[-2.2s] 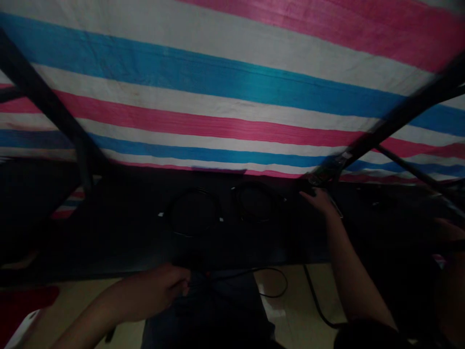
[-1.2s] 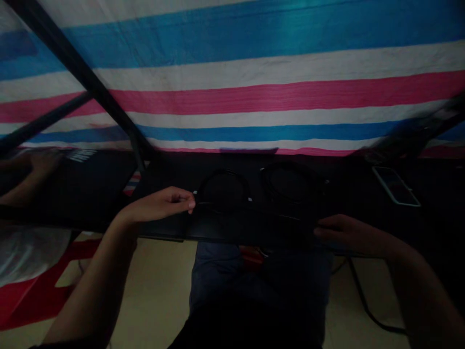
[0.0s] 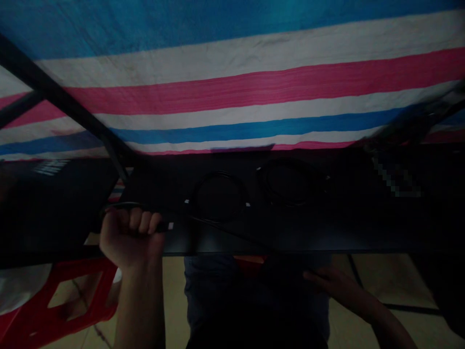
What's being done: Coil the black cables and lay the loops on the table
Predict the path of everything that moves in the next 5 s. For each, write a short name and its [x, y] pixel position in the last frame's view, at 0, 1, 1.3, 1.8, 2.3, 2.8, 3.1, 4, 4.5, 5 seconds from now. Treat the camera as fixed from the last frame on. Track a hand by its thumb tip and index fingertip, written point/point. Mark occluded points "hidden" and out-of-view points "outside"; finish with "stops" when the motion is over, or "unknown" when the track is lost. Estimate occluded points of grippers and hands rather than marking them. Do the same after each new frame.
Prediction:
black cable with silver plugs: [211, 225] [279, 253] [301, 301] [304, 277] [269, 241] [288, 261] [272, 235] [245, 172] [243, 170] [286, 184]
left hand: [120, 205]/[125, 233] [288, 347]/[299, 326] [277, 231]/[274, 232] [276, 238]/[271, 246] [212, 199]/[202, 226] [255, 213]/[257, 220] [235, 193]/[233, 207] [171, 177]/[182, 195] [175, 197]/[191, 212] [268, 211]/[253, 204]
right hand: [297, 270]/[311, 294] [262, 212]/[262, 227] [260, 247]/[266, 262] [282, 259]/[290, 266] [294, 248]/[297, 250] [283, 220]/[292, 234] [291, 232]/[292, 237] [293, 227]/[268, 227] [278, 210]/[253, 205] [322, 190]/[309, 195]

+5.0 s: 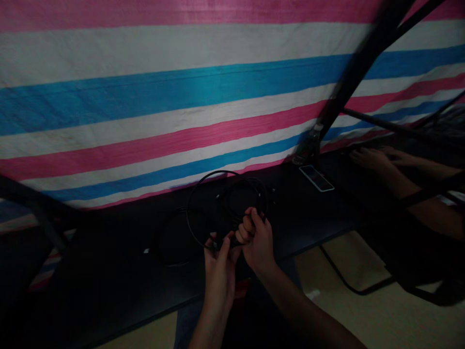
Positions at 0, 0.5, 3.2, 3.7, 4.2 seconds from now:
black cable with silver plugs: [225, 209] [243, 200] [215, 213] stops
left hand: [225, 236]/[215, 233] [233, 202]/[223, 201] [298, 268]/[289, 263] [294, 260]/[289, 257] [240, 213]/[244, 215]

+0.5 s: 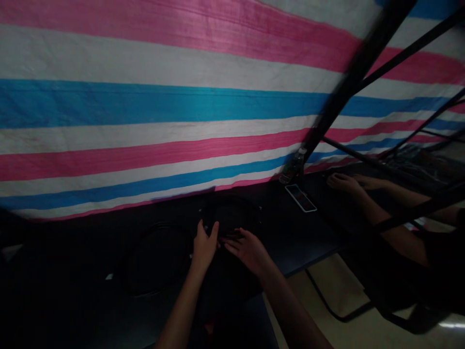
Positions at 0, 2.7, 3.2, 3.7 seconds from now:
black cable with silver plugs: [229, 219] [194, 240] stops
left hand: [218, 220]/[208, 217] [280, 305]/[271, 297] [278, 292]/[272, 287] [224, 235]/[228, 237]

